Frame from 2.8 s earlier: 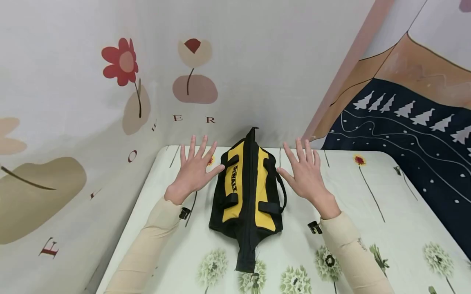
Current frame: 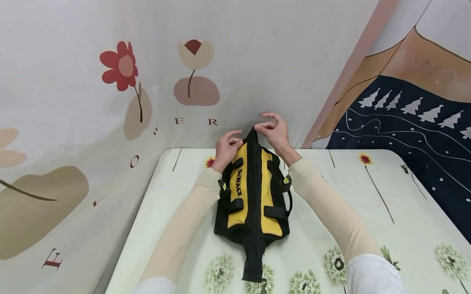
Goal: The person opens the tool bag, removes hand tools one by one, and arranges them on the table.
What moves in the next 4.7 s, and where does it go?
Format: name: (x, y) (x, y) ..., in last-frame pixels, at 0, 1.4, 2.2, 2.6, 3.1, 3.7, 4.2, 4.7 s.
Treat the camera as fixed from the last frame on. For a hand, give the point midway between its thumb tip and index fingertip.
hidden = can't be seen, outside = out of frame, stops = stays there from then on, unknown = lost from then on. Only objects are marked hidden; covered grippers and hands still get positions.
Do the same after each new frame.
left hand: (236, 137) (232, 137) (232, 137) (230, 137) (231, 145) (248, 167) (237, 167) (222, 165)
right hand: (252, 120) (248, 195) (249, 245) (253, 226) (268, 182) (260, 176) (266, 180) (277, 181)

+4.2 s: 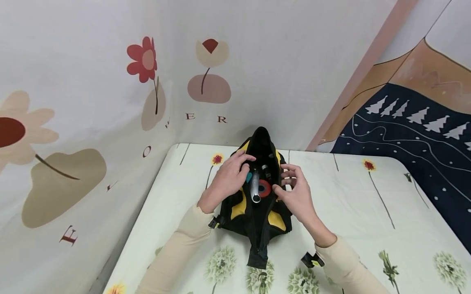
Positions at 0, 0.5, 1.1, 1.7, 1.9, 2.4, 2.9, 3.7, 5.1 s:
left hand: (244, 163) (231, 161) (220, 162) (221, 164) stops
right hand: (272, 177) (283, 179) (292, 181) (290, 178) (291, 174) (281, 154) (260, 146) (247, 166) (246, 179)

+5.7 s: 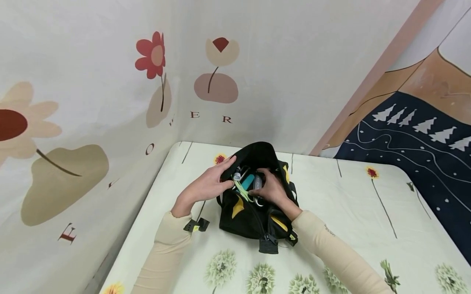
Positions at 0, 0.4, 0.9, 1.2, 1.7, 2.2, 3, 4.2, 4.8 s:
silver utility knife: (258, 188) (258, 188) (258, 187) (259, 187) (258, 185) (259, 180) (273, 172) (313, 180) (307, 189)
right hand: (247, 181) (248, 182) (247, 182) (247, 182) (248, 180) (249, 173) (263, 163) (306, 168) (299, 180)

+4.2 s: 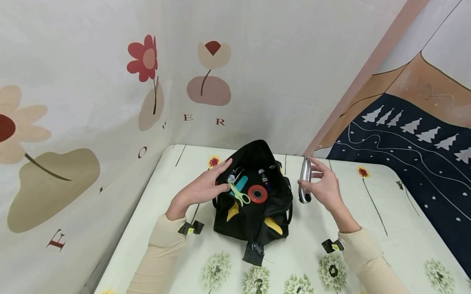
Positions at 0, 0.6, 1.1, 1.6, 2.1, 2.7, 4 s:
silver utility knife: (305, 180) (300, 189) (297, 194) (295, 195) stops
right hand: (299, 169) (293, 181) (289, 185) (288, 188) (288, 189) (295, 175) (263, 162)

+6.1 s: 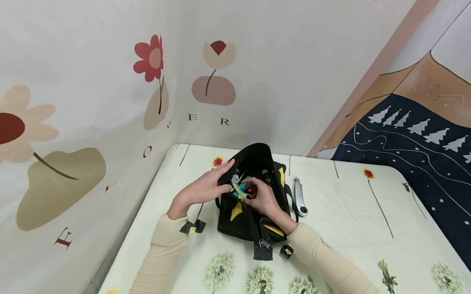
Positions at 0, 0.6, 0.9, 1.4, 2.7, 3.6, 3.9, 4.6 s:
light green scissors: (241, 192) (241, 192) (241, 192) (241, 194) (244, 190) (251, 185) (253, 183) (270, 174)
right hand: (236, 192) (237, 194) (237, 194) (237, 195) (240, 193) (247, 189) (249, 187) (266, 179)

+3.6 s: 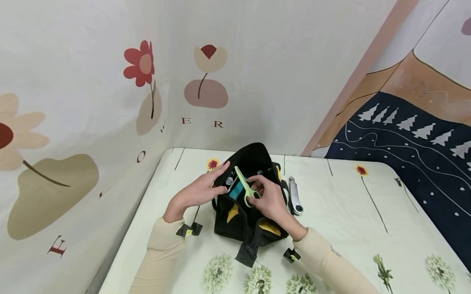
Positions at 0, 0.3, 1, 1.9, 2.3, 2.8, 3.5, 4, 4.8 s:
light green scissors: (246, 185) (247, 184) (263, 174) (298, 173) (306, 181) (308, 187) (306, 194) stops
right hand: (242, 190) (243, 188) (259, 179) (294, 177) (301, 184) (304, 193) (302, 200) (301, 200) (303, 196)

